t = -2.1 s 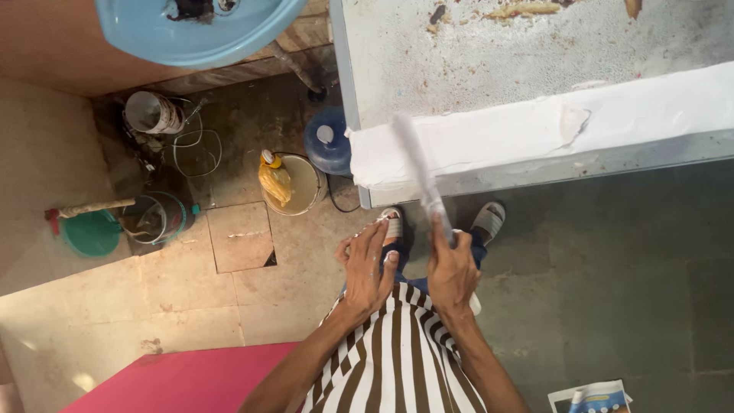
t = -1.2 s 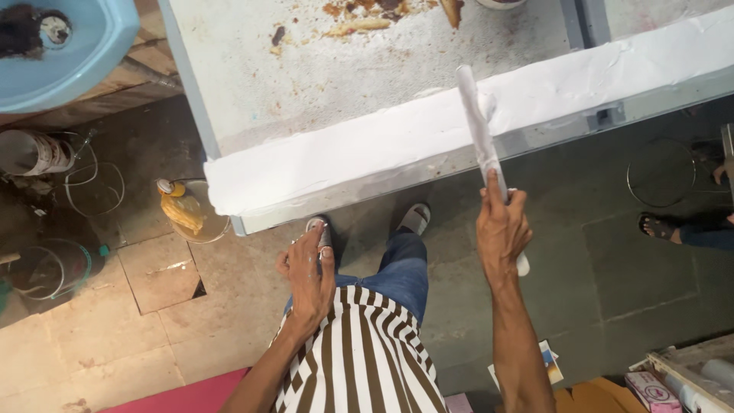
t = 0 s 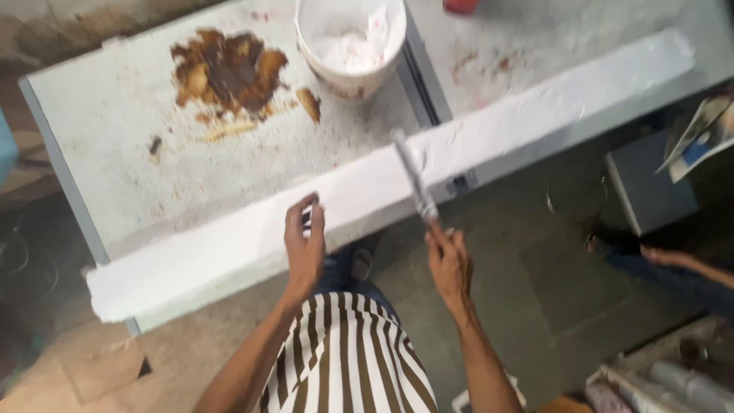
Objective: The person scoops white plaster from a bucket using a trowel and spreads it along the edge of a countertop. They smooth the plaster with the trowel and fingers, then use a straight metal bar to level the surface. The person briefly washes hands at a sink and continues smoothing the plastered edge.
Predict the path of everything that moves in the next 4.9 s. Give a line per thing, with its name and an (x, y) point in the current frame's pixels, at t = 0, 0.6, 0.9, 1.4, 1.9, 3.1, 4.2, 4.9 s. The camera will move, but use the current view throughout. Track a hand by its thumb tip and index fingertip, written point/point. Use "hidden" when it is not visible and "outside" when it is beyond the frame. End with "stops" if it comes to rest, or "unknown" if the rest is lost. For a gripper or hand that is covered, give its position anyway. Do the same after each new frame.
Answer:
long metal palette knife: (430, 216) (488, 158) (477, 163) (474, 166) (403, 134) (518, 180) (488, 187) (507, 170)
white plastic plaster bucket with maroon label: (351, 41) (368, 76) (385, 85) (364, 74) (371, 95) (323, 59) (339, 46) (350, 69)
left hand: (316, 213)/(313, 202) (356, 106)/(344, 92) (374, 126)/(359, 106) (341, 111)/(319, 104) (338, 140)/(322, 123) (314, 104)/(292, 109) (325, 92)/(310, 101) (324, 119)/(311, 121)
right hand: (428, 239)/(431, 218) (496, 182)/(485, 153) (489, 175)/(473, 156) (499, 171)/(480, 169) (407, 139)/(397, 127) (510, 195)/(514, 178) (487, 208)/(487, 188) (513, 188)/(509, 167)

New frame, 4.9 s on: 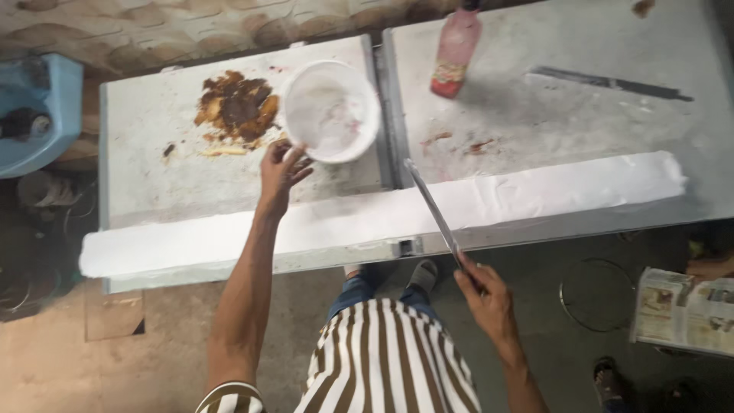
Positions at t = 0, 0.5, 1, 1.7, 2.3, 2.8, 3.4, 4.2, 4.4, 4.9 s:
long metal palette knife: (456, 252) (379, 169) (374, 178) (358, 212) (457, 254) (574, 279) (536, 260) (631, 259) (701, 239) (712, 238)
white plastic plaster bucket with maroon label: (330, 111) (336, 137) (340, 135) (342, 133) (325, 94) (337, 94) (341, 82) (352, 84) stops
left hand: (298, 147)/(294, 146) (300, 167)/(298, 153) (303, 169)/(302, 152) (310, 175)/(305, 162) (304, 129)/(307, 137) (309, 124)/(299, 134) (310, 115)/(299, 123) (313, 113)/(313, 121) (294, 129)/(295, 136) (283, 249)/(260, 252)
right hand: (456, 274)/(461, 250) (382, 184)/(379, 162) (381, 185)/(370, 164) (356, 213)/(356, 203) (457, 279)/(464, 262) (560, 289)/(572, 275) (522, 280)/(535, 262) (618, 270)/(632, 255) (683, 252)/(700, 238) (701, 246)/(709, 235)

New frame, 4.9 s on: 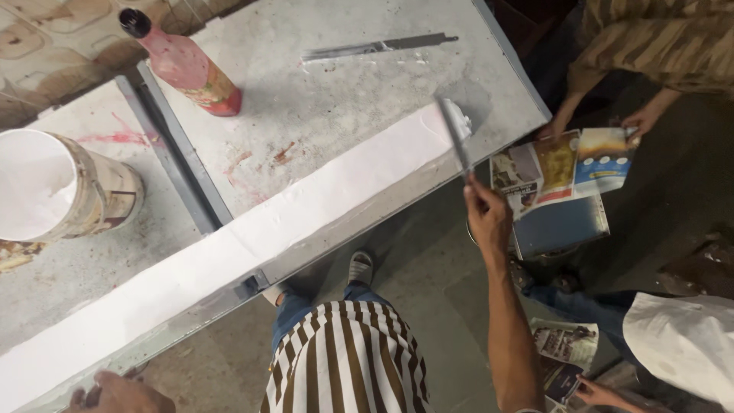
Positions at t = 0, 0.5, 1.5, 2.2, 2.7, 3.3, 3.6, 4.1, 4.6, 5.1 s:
long metal palette knife: (471, 180) (435, 191) (444, 187) (412, 208) (321, 275) (211, 345) (150, 394) outside outside (81, 311)
right hand: (466, 191)/(470, 177) (433, 209)/(436, 192) (446, 195)/(450, 180) (409, 222)/(415, 206) (314, 291)/(322, 274) (218, 366)/(219, 347) outside/(156, 398) outside outside (85, 332)/(87, 314)

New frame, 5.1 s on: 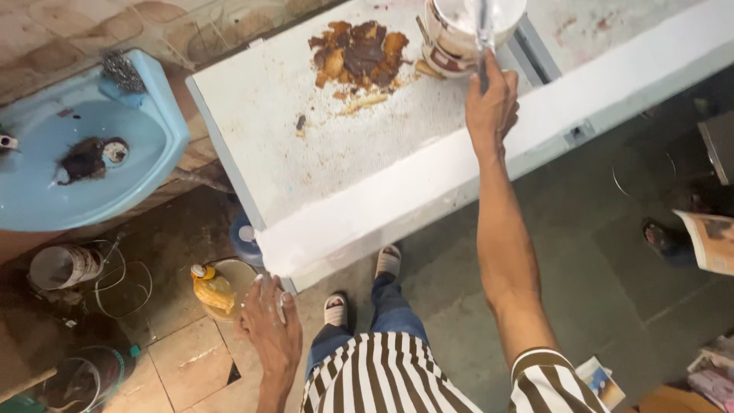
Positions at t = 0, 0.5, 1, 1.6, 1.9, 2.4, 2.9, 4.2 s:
long metal palette knife: (484, 46) (388, 200) (323, 274) (388, 238) (456, 202) (536, 154) (611, 100) outside
left hand: (288, 292)/(274, 274) (332, 276)/(323, 251) (317, 294)/(303, 268) (381, 257)/(369, 231) (450, 219)/(437, 193) (533, 171)/(519, 145) (612, 114)/(595, 92) outside
right hand: (469, 78)/(485, 51) (398, 233)/(404, 218) (333, 301)/(324, 279) (394, 261)/(389, 241) (459, 223)/(456, 204) (540, 177)/(537, 158) (613, 124)/(612, 106) outside

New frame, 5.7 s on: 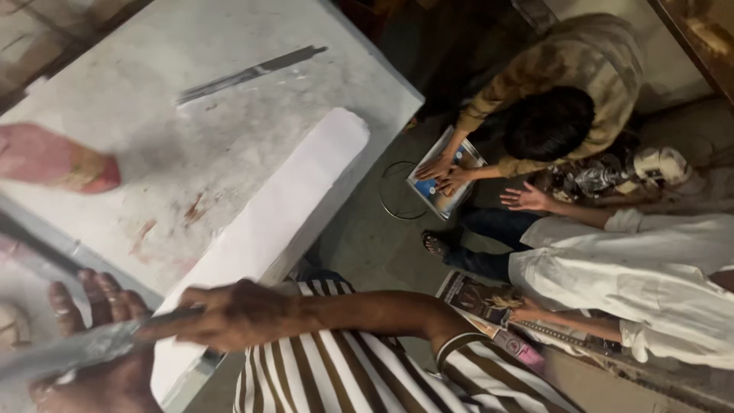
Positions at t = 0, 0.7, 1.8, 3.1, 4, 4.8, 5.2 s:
long metal palette knife: (120, 338) (216, 332) (174, 327) outside outside outside outside
left hand: (48, 342)/(63, 303) (59, 288)/(59, 269) outside outside outside outside outside
right hand: (186, 346)/(146, 335) (264, 327)/(242, 315) (201, 316)/(188, 318) outside outside outside outside

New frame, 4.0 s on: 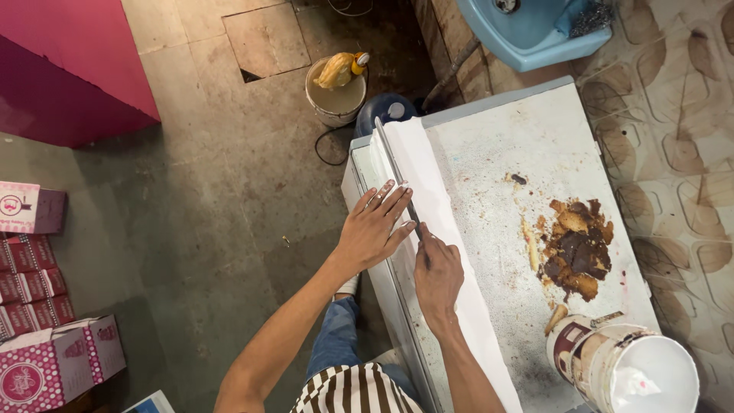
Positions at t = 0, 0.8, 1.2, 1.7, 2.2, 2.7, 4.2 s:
long metal palette knife: (413, 215) (419, 220) (422, 266) outside outside (498, 378) (438, 353)
left hand: (412, 225)/(407, 191) (418, 231)/(414, 201) (424, 276)/(419, 245) (443, 407)/(448, 375) outside outside/(484, 375) (375, 277)/(446, 281)
right hand: (422, 247)/(423, 226) (428, 253)/(428, 234) (435, 299)/(434, 278) outside outside (501, 407)/(513, 386) (459, 396)/(457, 374)

